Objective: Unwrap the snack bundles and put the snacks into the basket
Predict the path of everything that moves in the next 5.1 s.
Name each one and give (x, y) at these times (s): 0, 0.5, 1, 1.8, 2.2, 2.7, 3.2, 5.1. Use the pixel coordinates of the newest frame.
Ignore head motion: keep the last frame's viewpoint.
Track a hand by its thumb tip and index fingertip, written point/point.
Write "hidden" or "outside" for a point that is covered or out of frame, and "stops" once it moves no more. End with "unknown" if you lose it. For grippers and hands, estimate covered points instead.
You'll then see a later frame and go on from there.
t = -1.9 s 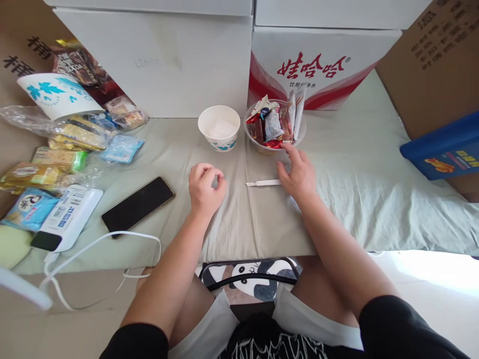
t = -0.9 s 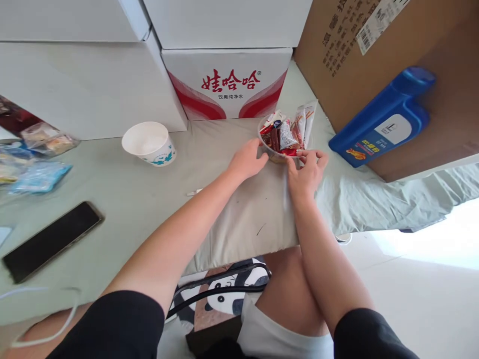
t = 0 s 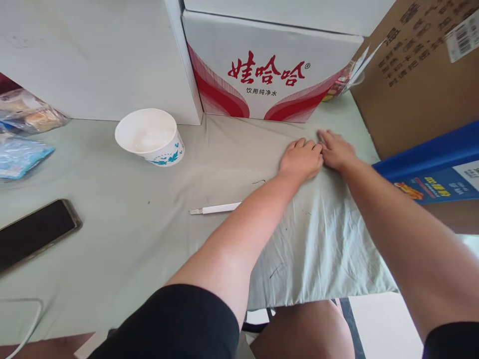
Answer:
left hand: (319, 153)/(317, 149) (232, 171)/(241, 163) (44, 280)/(57, 293) outside outside outside outside (16, 227)/(30, 229)

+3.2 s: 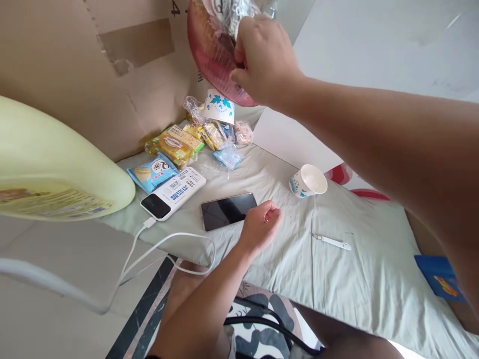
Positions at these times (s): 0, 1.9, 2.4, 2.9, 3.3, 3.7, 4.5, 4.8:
pink plastic basket: (223, 52) (278, 126) (283, 120) (335, 174) (371, 212) stops
red and white snack packets: hidden (294, 172) (294, 172) (294, 172) (294, 172) (294, 172) (298, 169) (342, 221)
clear plastic wrap: hidden hidden (294, 170) (294, 170) (294, 170) (294, 170) (299, 167) (344, 220)
wrapped dark brown snack bundle: (234, 14) hidden hidden hidden hidden hidden hidden (299, 166)
left hand: (281, 211)/(276, 223) (273, 200)/(273, 203) (275, 201)/(274, 207) (285, 207)/(285, 215) (312, 218)/(308, 222) (315, 218)/(310, 224) (306, 212)/(304, 221) (346, 235)/(327, 215)
right hand: (244, 77)/(239, 63) (321, 116)/(327, 113) (326, 104)/(334, 99) unknown

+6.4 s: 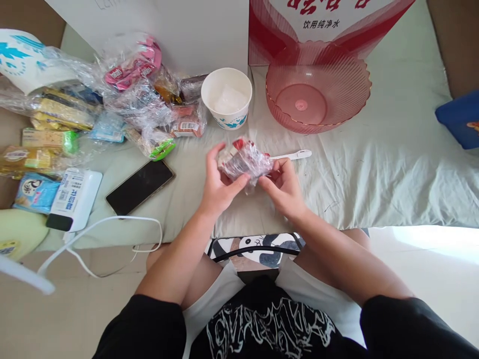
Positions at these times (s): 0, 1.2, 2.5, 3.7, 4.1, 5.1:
white utility knife: (289, 156) (252, 162) (279, 159) stops
red and white snack packets: (245, 162) (233, 147) (251, 178) (250, 179) (247, 180) (325, 152)
clear plastic wrap: (246, 163) (234, 148) (251, 176) (248, 201) (248, 201) (243, 197)
left hand: (249, 178)/(226, 143) (241, 170)/(222, 147) (205, 166)/(199, 154) (220, 201)/(220, 207) (232, 184)/(230, 168) (221, 166)/(222, 175)
right hand: (262, 175)/(275, 173) (264, 178)/(263, 188) (301, 175)/(294, 177) (282, 183)/(276, 178) (254, 196)/(249, 172) (334, 158)/(314, 140)

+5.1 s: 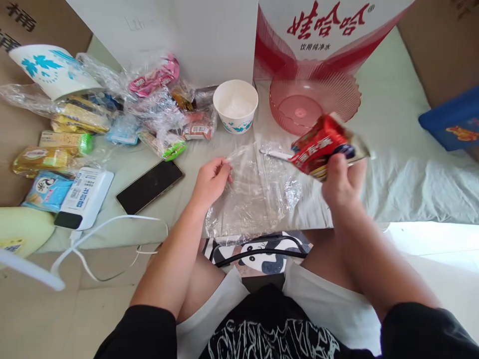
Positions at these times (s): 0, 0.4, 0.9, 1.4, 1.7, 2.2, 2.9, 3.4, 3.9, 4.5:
red and white snack packets: (326, 147) (298, 102) (295, 117) stops
clear plastic wrap: (251, 191) (248, 198) (239, 159) (270, 162) (265, 184) (255, 178) (247, 188) (244, 172) (254, 171) (252, 174)
left hand: (229, 164)/(231, 172) (234, 163)/(234, 174) (245, 175)/(238, 182) (234, 165)/(235, 175) (237, 162)/(237, 166) (209, 153)/(213, 162) (214, 162)/(213, 169) (192, 149)/(199, 156) (199, 158)/(202, 172) (197, 158)/(196, 149)
right hand: (337, 147)/(317, 136) (294, 93)/(304, 90) (268, 178)/(277, 144) (309, 145)/(294, 164) (300, 148)/(289, 164) (296, 156)/(300, 140) (291, 162)/(289, 160) (287, 170)/(302, 138) (322, 150)/(320, 147) (309, 157)/(319, 144)

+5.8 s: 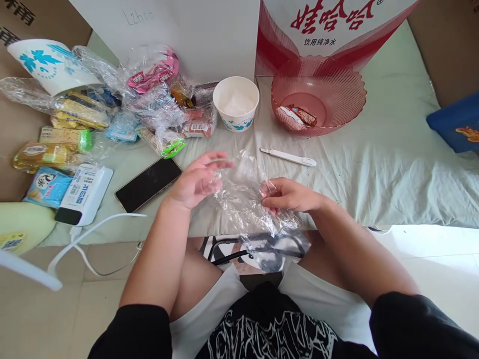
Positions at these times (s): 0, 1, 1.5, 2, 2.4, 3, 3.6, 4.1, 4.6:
clear plastic wrap: (251, 211) (258, 194) (264, 195) (253, 177) (253, 170) (255, 173) (256, 173) (261, 178) (254, 179)
left hand: (214, 172)/(223, 157) (243, 174)/(239, 176) (239, 174)/(240, 177) (239, 174)/(234, 151) (242, 178)/(239, 163) (236, 172)/(239, 162) (241, 177)/(233, 165) (259, 184)/(254, 164) (257, 176)/(249, 168)
right hand: (258, 207)/(264, 202) (276, 176)/(270, 172) (286, 161)/(285, 164) (271, 170)/(278, 153) (268, 173)/(273, 175) (273, 172)/(269, 168) (272, 172)/(278, 154) (262, 183)/(267, 186) (259, 183)/(268, 162)

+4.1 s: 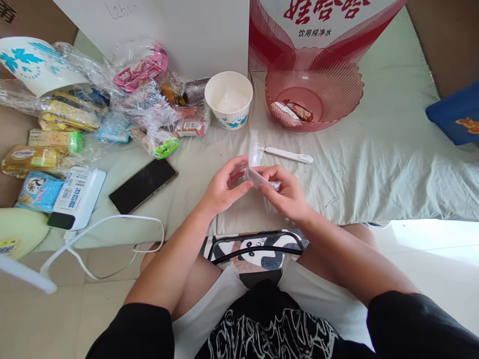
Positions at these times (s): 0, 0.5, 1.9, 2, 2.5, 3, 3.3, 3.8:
clear plastic wrap: (257, 177) (250, 178) (231, 99) stops
wrapped orange-red snack bundle: (191, 122) (191, 122) (191, 122) (191, 122) (203, 132) (216, 144) (242, 160) (248, 168)
left hand: (254, 184)/(249, 162) (251, 176)/(244, 168) (212, 172)/(213, 172) (213, 173)/(214, 171) (187, 162)/(183, 167) (191, 162)/(187, 167) (235, 172)/(231, 166) (248, 160)/(246, 155)
right hand: (256, 183)/(262, 186) (253, 183)/(263, 161) (203, 82)/(213, 87) (186, 90)/(193, 88) unknown

